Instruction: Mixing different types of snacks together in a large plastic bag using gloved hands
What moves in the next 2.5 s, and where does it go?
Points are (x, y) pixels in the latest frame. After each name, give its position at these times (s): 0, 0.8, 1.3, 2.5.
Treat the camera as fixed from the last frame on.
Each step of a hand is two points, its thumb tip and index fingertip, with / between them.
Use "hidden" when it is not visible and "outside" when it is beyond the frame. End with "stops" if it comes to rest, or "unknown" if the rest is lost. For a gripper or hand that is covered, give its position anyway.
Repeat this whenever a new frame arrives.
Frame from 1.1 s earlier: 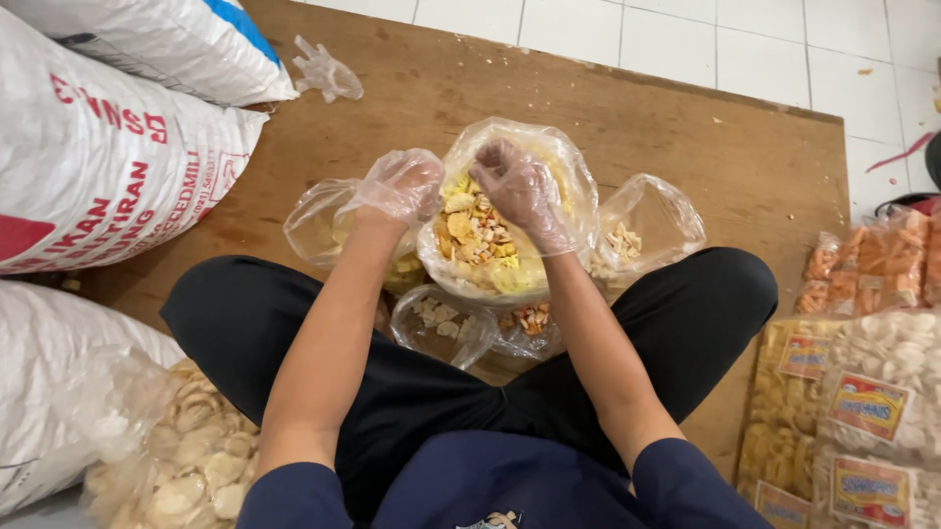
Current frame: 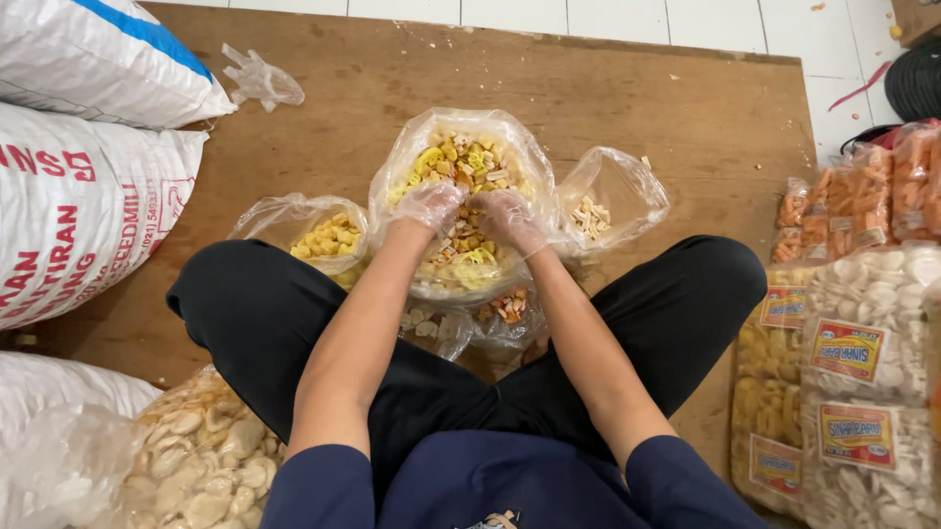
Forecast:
left hand: (461, 196)/(456, 209) (445, 213)/(444, 213) (442, 221)/(442, 213) (448, 219)/(446, 230)
right hand: (502, 200)/(513, 212) (492, 213)/(494, 214) (485, 233)/(484, 222) (492, 219)/(507, 233)

